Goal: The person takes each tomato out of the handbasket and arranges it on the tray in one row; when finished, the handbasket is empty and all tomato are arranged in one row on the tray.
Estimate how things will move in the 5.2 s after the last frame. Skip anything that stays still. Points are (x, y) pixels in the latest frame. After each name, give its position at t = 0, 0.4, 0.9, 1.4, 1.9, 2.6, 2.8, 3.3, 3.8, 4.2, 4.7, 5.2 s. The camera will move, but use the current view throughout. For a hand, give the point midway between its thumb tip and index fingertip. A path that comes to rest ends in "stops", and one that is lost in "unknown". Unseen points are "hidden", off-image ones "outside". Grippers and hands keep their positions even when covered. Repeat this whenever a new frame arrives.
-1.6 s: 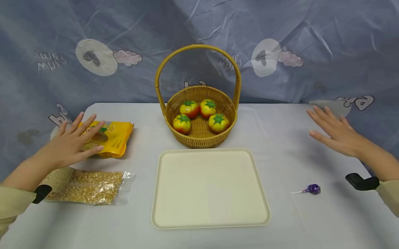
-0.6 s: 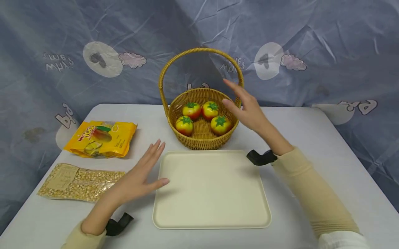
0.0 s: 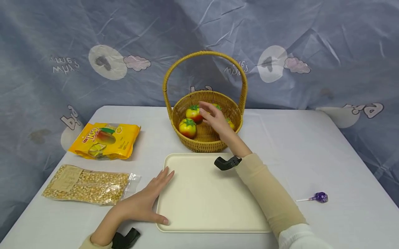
yellow-red tomato: (188, 128) (188, 128) (186, 128) (187, 126) (194, 128) (185, 160) stops
yellow-red tomato: (229, 126) (229, 126) (229, 126) (229, 126) (229, 126) (229, 126) (229, 126) (229, 126) (229, 126) (229, 126) (222, 128) (217, 131)
right hand: (204, 106) (194, 119) (191, 124) (192, 123) (199, 129) (190, 163) (187, 162) (189, 160) (223, 114) (226, 111) (224, 121) (215, 131)

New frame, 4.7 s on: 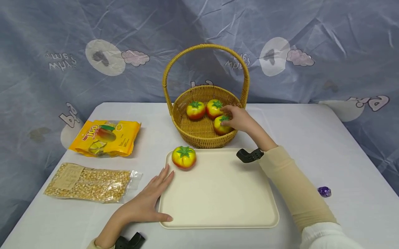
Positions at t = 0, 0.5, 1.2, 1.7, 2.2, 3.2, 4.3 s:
yellow-red tomato: (224, 124) (219, 128) (226, 127) (219, 158) (212, 160) stops
right hand: (226, 117) (216, 127) (227, 120) (219, 154) (211, 156) (221, 109) (225, 94)

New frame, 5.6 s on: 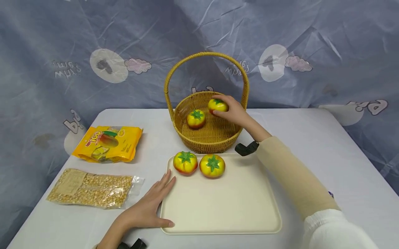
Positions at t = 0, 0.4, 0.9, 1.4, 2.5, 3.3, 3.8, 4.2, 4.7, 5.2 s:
yellow-red tomato: (218, 107) (238, 117) (245, 154) (238, 162) stops
yellow-red tomato: (196, 119) (196, 119) (196, 119) (196, 119) (196, 119) (196, 119) (195, 120) (198, 109) (257, 122) (263, 158)
right hand: (218, 105) (239, 115) (246, 152) (240, 162) (203, 92) (200, 107) (195, 117) (197, 108) (257, 118) (264, 154)

